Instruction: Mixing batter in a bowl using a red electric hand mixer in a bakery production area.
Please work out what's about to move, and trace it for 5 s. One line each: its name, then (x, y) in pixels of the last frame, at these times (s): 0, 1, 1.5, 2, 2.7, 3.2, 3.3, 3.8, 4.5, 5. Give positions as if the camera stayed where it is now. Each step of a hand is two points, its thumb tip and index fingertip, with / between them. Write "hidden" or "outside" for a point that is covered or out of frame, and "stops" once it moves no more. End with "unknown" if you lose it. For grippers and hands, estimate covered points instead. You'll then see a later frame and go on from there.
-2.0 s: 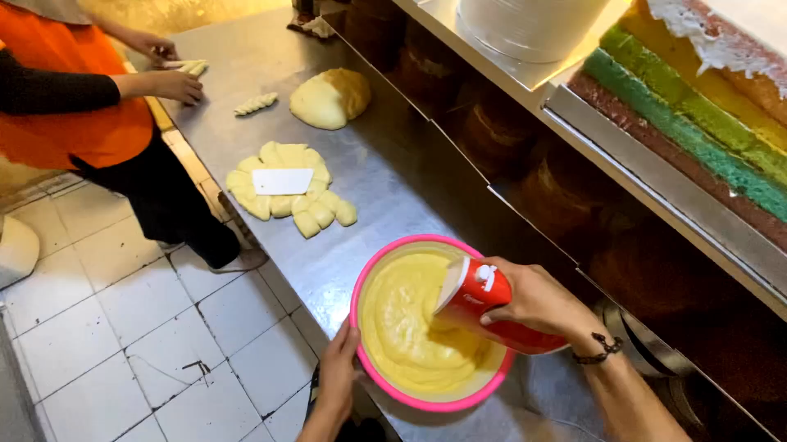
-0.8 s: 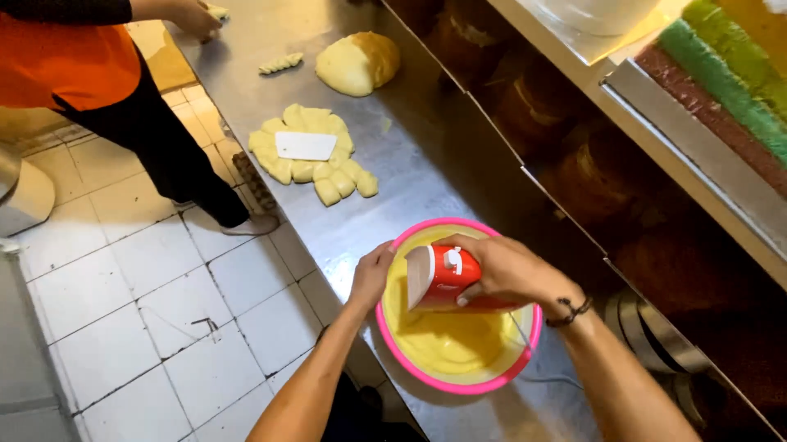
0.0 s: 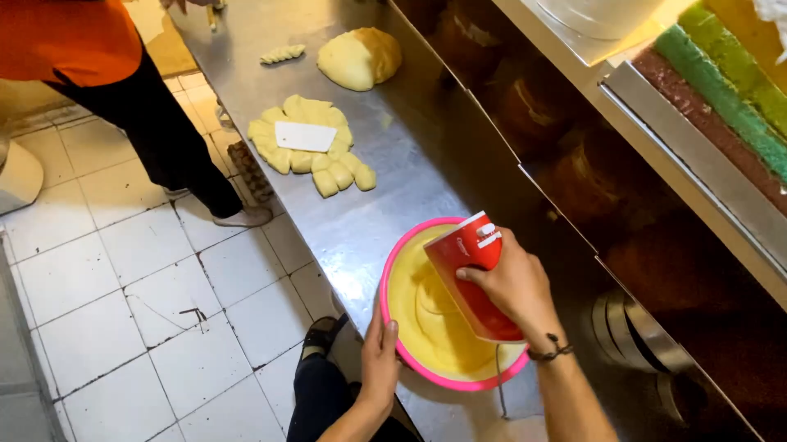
red electric hand mixer: (477, 280) (468, 284) (472, 281) (473, 269) (462, 270) (464, 268) (463, 267) (467, 272) (474, 268) (472, 274)
left hand: (392, 323)/(380, 294) (383, 283)/(380, 266) stops
right hand: (468, 277)/(489, 235) (463, 305)/(457, 244) (458, 294)/(469, 238) (456, 267)/(483, 233) (447, 278)/(461, 231) (450, 275)/(464, 231) (448, 274)/(464, 229) (450, 288)/(454, 230) (456, 266)/(482, 230) (458, 295)/(458, 237)

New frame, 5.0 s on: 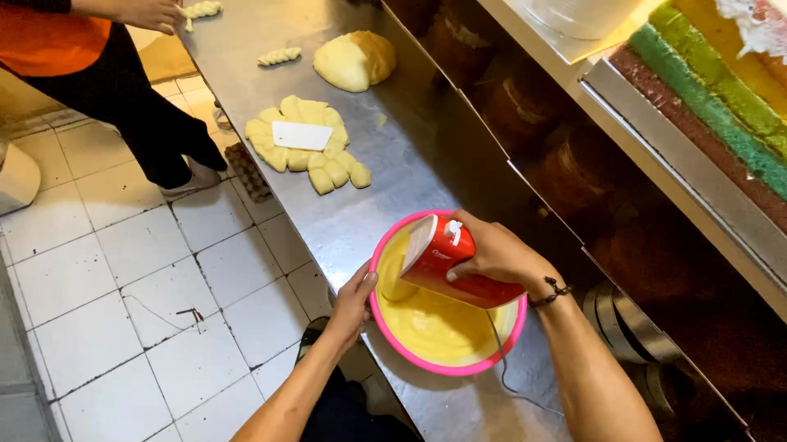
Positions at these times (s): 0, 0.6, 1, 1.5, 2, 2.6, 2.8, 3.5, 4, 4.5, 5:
left hand: (376, 273)/(374, 259) (373, 274)/(370, 260) (375, 275)/(373, 261) (375, 274)/(373, 261) (380, 254)/(380, 254) (375, 311)/(369, 287) (374, 308)/(368, 280) (375, 257)/(379, 249) (369, 258)/(373, 255) (370, 314)/(379, 325) (376, 289)/(371, 294)
right hand: (447, 284)/(447, 229) (442, 283)/(449, 230) (443, 283)/(449, 233) (444, 282)/(452, 231) (442, 275)/(459, 232) (452, 272)/(473, 239) (451, 284)/(458, 235) (445, 296)/(439, 238) (435, 281)/(450, 238) (448, 273)/(469, 240) (453, 272)/(472, 240)

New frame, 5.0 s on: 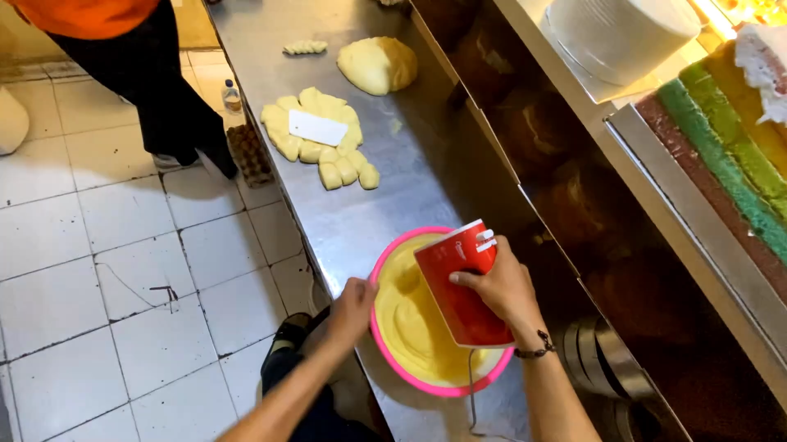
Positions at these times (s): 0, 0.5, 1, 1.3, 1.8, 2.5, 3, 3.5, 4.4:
red electric hand mixer: (465, 286) (471, 287) (473, 292) (482, 283) (486, 289) (492, 299) (444, 269) (477, 261) (477, 292)
pink-rimmed bowl of batter: (441, 312) (448, 313) (454, 317) (452, 307) (455, 315) (423, 281) (429, 284) (421, 272) (448, 303)
left hand: (375, 287)/(367, 292) (385, 267)/(381, 275) (406, 370)/(404, 380) (391, 288)/(386, 292) (418, 374)/(417, 365) (359, 258)/(346, 245) (362, 286)/(358, 275) (350, 226)/(342, 215) (392, 318)/(382, 291)
right hand: (459, 282)/(481, 252) (457, 281)/(486, 254) (466, 288)/(490, 259) (476, 272)/(506, 252) (482, 280)/(508, 262) (477, 305)/(497, 266) (424, 275)/(446, 231) (463, 260)/(490, 234) (474, 285)/(502, 267)

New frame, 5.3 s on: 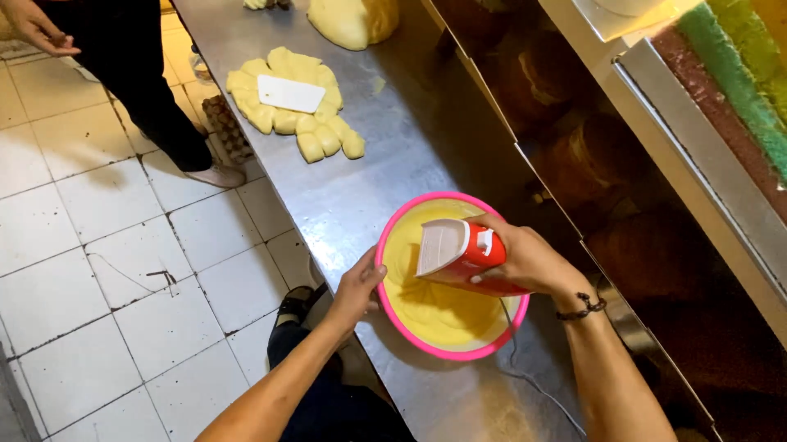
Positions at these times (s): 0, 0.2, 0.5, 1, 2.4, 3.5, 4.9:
left hand: (385, 265)/(377, 244) (383, 266)/(374, 245) (396, 302)/(372, 271) (395, 310)/(373, 270) (388, 302)/(371, 264) stops
right hand: (472, 284)/(461, 223) (469, 284)/(461, 224) (465, 259)/(495, 221) (479, 266)/(482, 216) (468, 255)/(483, 209) (466, 255)/(493, 218) (475, 267)/(475, 212)

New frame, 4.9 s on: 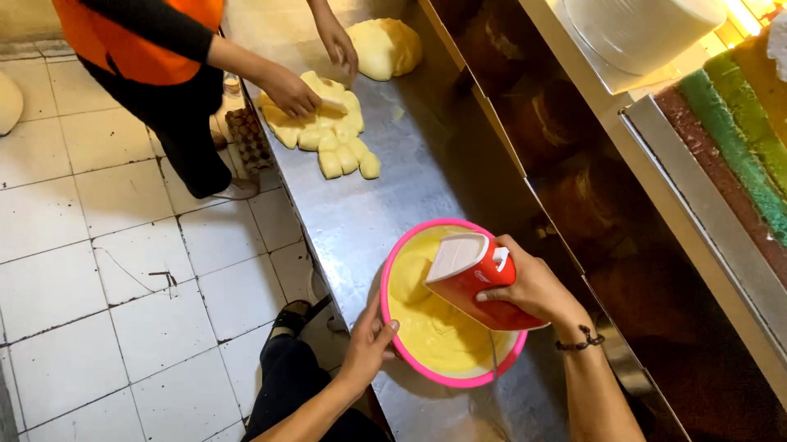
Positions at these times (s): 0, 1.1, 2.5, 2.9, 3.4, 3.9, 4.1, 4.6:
red electric hand mixer: (481, 285) (480, 297) (478, 292) (481, 302) (491, 291) (491, 278) (491, 278) (485, 266)
left hand: (395, 325)/(383, 287) (388, 266)/(389, 260) (407, 243)/(408, 241) (393, 333)/(389, 338) (392, 282)/(385, 295) (400, 259)/(392, 264) (392, 286)/(385, 297) (396, 254)/(390, 264)
right hand: (486, 303)/(490, 250) (468, 308)/(486, 254) (472, 314)/(476, 256) (476, 308)/(507, 256) (479, 280)/(517, 262) (475, 268)/(511, 250) (475, 269)/(511, 249) (479, 260)/(514, 237)

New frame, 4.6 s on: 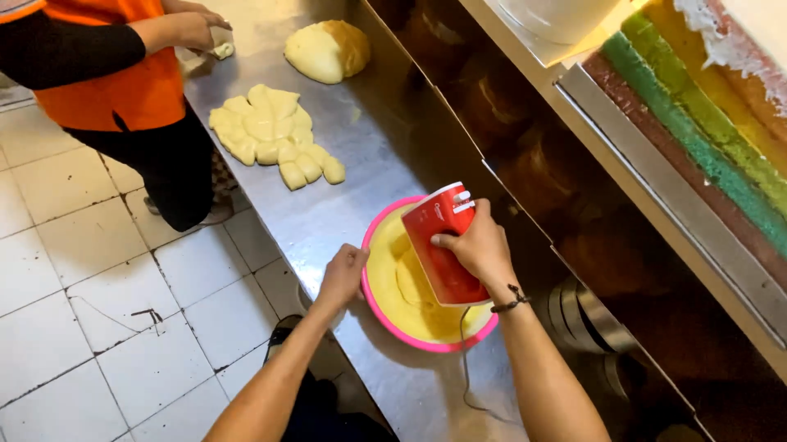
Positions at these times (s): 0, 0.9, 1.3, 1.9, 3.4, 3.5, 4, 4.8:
red electric hand mixer: (446, 247) (435, 244) (436, 240) (437, 243) (401, 225) (404, 222) (443, 230) (421, 237)
pink-rimmed bowl of batter: (430, 274) (421, 272) (418, 269) (418, 269) (391, 253) (390, 253) (379, 250) (403, 262)
left hand: (365, 249)/(361, 260) (402, 351)/(406, 355) (364, 275)/(350, 259) (371, 308)/(372, 306) (325, 248)/(322, 240) (325, 253)/(324, 247) (291, 203)/(286, 199) (341, 263)/(336, 249)
right hand: (439, 242)/(470, 215) (420, 241)/(452, 210) (421, 234)/(456, 208) (430, 235)/(459, 210) (386, 228)/(410, 189) (388, 223)/(415, 187) (428, 232)/(451, 198) (404, 235)/(433, 203)

